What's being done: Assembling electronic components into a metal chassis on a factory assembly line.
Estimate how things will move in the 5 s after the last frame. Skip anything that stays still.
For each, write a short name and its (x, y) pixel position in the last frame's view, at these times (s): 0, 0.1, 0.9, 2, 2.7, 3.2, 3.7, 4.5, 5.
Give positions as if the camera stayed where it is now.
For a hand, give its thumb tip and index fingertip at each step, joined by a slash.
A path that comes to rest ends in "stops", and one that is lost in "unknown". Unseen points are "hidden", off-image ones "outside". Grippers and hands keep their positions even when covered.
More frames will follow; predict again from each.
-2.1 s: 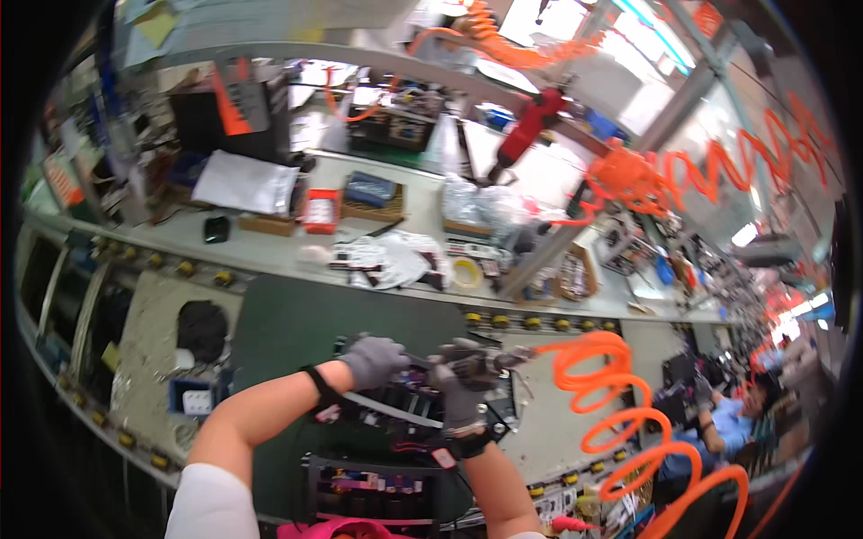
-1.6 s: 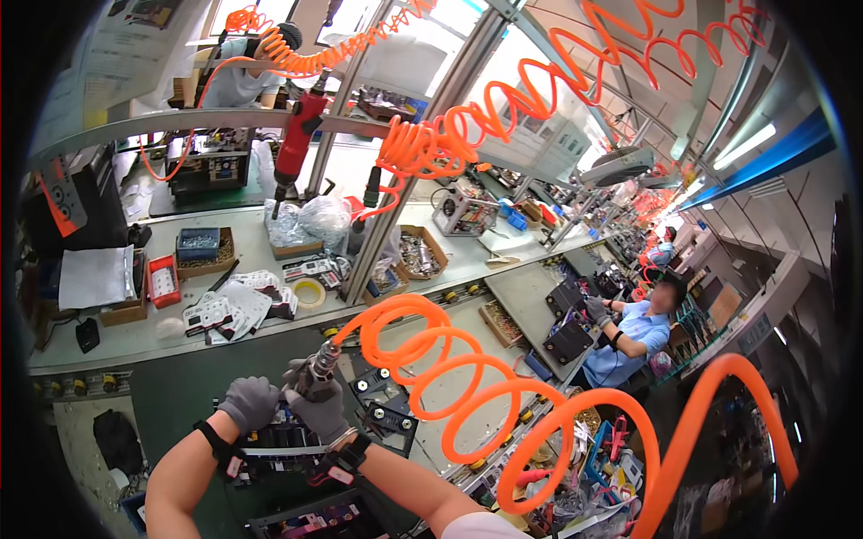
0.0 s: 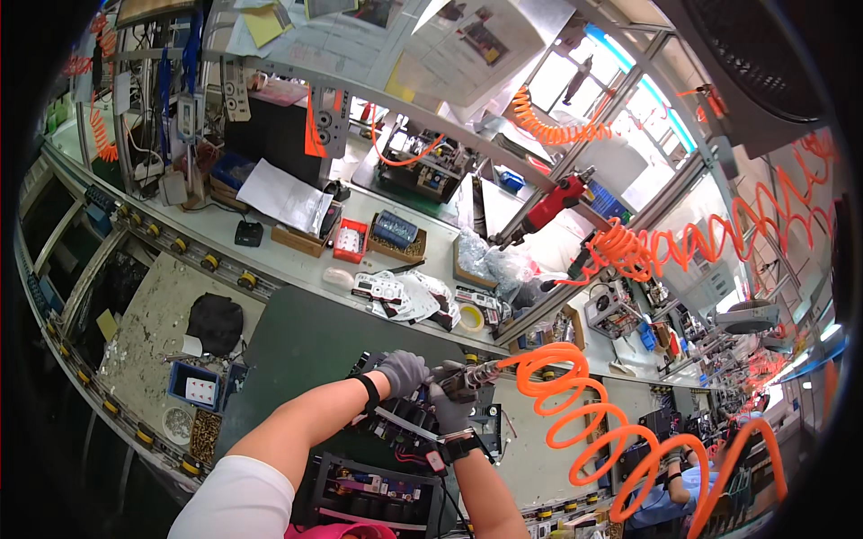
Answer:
pneumatic screwdriver with orange coiled hose: (465, 379) (464, 380) outside outside outside outside outside stops
black metal chassis with circuit boards: (374, 496) (374, 496) (374, 496) (351, 489) (377, 506) (377, 506) (377, 506) (368, 507) (375, 501)
left hand: (418, 378)/(414, 373) (415, 380)/(415, 372) (275, 497)/(273, 485) (298, 521)/(295, 490) (384, 448)/(397, 423) (408, 440)/(417, 424) (403, 439)/(424, 417) (362, 469)/(376, 452) (365, 439)/(375, 431)
right hand: (431, 384)/(445, 367) (430, 383)/(444, 365) (516, 537)/(533, 532) (513, 536)/(529, 535) outside outside outside outside outside

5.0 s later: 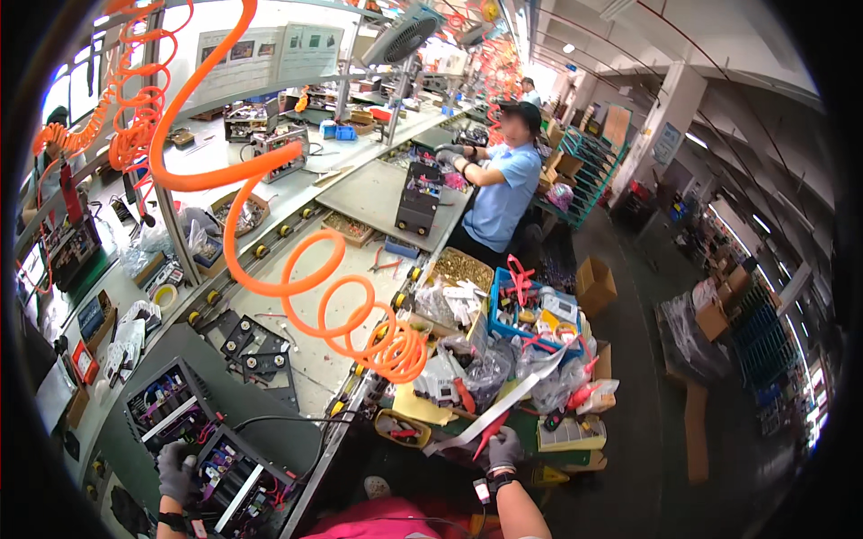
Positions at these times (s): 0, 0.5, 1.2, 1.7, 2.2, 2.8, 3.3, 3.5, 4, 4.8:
red glue squeeze bottle: (492, 430) (484, 443) (217, 388) (130, 396) (134, 391) (223, 393) (221, 397) (217, 400) (173, 437) (175, 444)
left hand: (189, 459)/(184, 448) (195, 514)/(182, 505) (210, 512)/(189, 503) (215, 515)/(195, 507) (215, 515)/(196, 507) (212, 518)/(192, 510) (215, 520)/(196, 513) (213, 518)/(196, 511) (216, 518)/(199, 510) (190, 531)/(184, 524)
right hand: (491, 438)/(498, 430) (496, 423)/(505, 414) (233, 386)/(239, 348) (137, 401)/(129, 377) (142, 394)/(135, 371) (231, 392)/(236, 370) (229, 398)/(234, 377) (226, 401)/(230, 379) (190, 441)/(179, 419) (192, 448)/(177, 428)

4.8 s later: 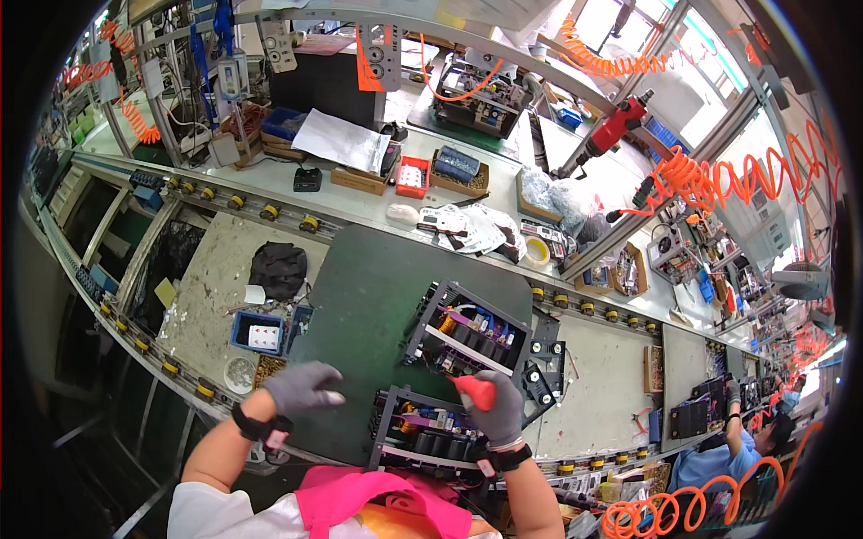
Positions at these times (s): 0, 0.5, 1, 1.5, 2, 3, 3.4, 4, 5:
black metal chassis with circuit boards: (469, 341) (469, 341) (467, 337) (485, 314) stops
red glue squeeze bottle: (475, 391) (460, 371) (443, 385) (480, 364) (440, 339) (484, 337) (502, 313) (489, 308) (484, 327)
left hand: (343, 398)/(339, 378) (405, 367)/(402, 338) (408, 364)/(407, 337) (440, 300)/(421, 306) (448, 276)/(433, 292) (448, 259)/(435, 282) (448, 254)/(439, 279) (450, 254)/(436, 280) (456, 255)/(440, 282)
right hand: (464, 392)/(483, 375) (448, 376)/(472, 357) (442, 390)/(456, 374) (483, 364)/(496, 344) (427, 344)/(442, 319) (482, 335)/(495, 314) (493, 315)/(520, 302) (476, 310)/(502, 297) (477, 338)/(507, 325)

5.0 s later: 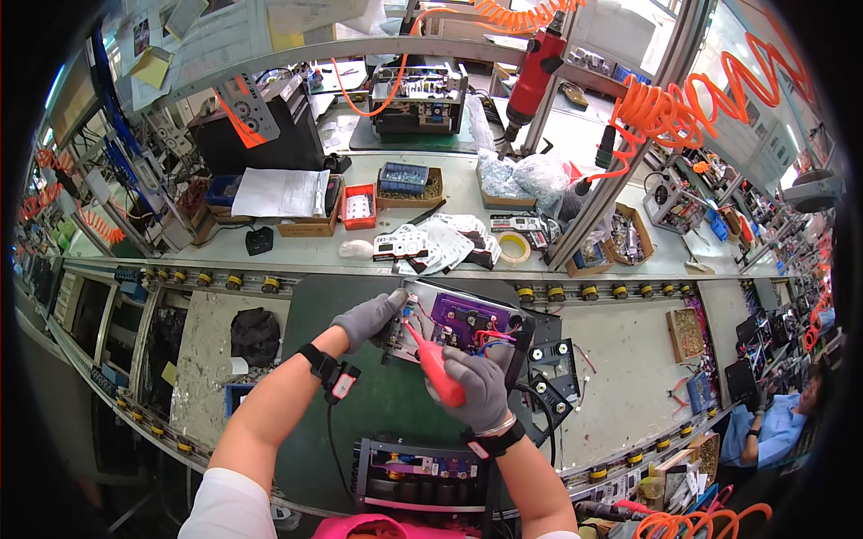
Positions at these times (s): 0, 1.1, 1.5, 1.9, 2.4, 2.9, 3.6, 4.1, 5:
black metal chassis with circuit boards: (456, 333) (448, 317) stops
red glue squeeze bottle: (437, 369) (428, 377) (483, 413) (407, 504) (393, 501) (459, 519) outside outside outside
left hand: (401, 288)/(399, 318) (346, 502)/(345, 493) (366, 520)/(363, 494) (372, 516)/(368, 483) stops
right hand: (436, 380)/(459, 364) (429, 387)/(424, 368) (477, 425)/(492, 395) (408, 513)/(413, 507) (396, 508)/(396, 504) (453, 527)/(477, 523) outside outside outside

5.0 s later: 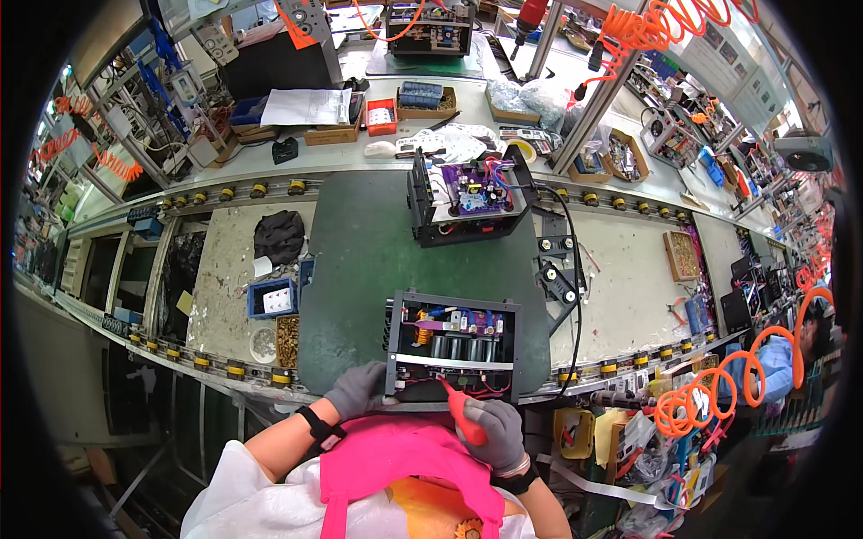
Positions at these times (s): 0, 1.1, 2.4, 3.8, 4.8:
black metal chassis with circuit boards: (452, 349) (455, 347) (457, 301) (462, 294) (467, 290)
red glue squeeze bottle: (464, 414) (448, 415) (438, 342) (459, 327) (426, 335)
left hand: (396, 402)/(389, 367) (398, 404)/(392, 367) (392, 293)/(388, 305) (398, 275)/(396, 293) (401, 274)/(400, 290)
right hand: (462, 424)/(470, 410) (446, 422)/(461, 404) (441, 361)/(448, 341) (455, 335)/(473, 313) (421, 348)/(420, 317)

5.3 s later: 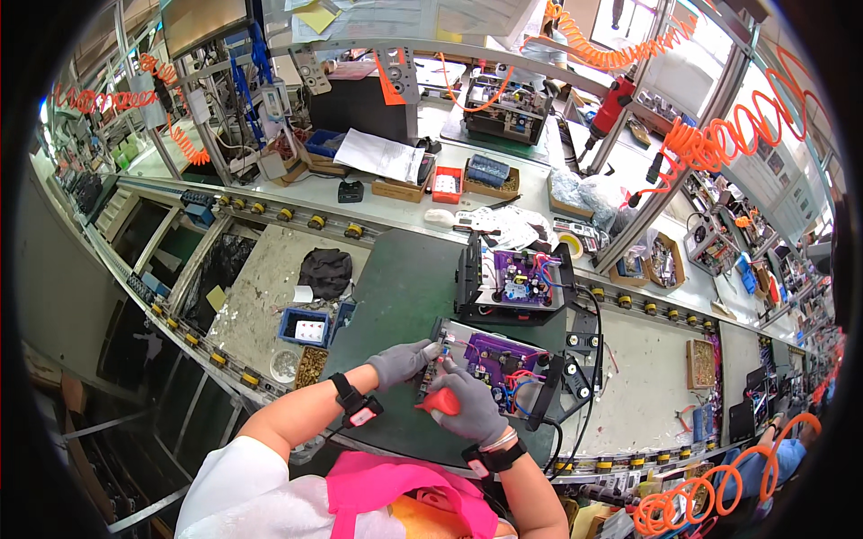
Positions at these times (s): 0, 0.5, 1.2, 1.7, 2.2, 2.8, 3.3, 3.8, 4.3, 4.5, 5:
black metal chassis with circuit boards: (494, 372) (491, 346) stops
red glue squeeze bottle: (441, 402) (485, 412) (448, 399) (483, 439) (572, 521) outside outside outside outside outside hidden
playing card: hidden hidden hidden (307, 333) hidden hidden hidden hidden (471, 451) (463, 457) (433, 427)
playing card: hidden hidden hidden hidden hidden hidden hidden hidden hidden (457, 441) (372, 396)
left hand: (438, 345)/(437, 354) (420, 320)/(421, 344) (360, 377)/(362, 394) (302, 337)/(293, 338) (292, 327)/(285, 321) (314, 313)/(308, 309) (336, 349)/(331, 346) (444, 433)/(437, 427) (466, 438)/(467, 433) (462, 439)/(458, 434) (363, 389)/(363, 387)
right hand: (435, 413)/(436, 386) (477, 422)/(487, 396) (449, 405)/(452, 391) (511, 454)/(532, 437) outside outside outside outside (486, 467)/(495, 441) (482, 461)/(486, 440) (443, 447)/(442, 424)

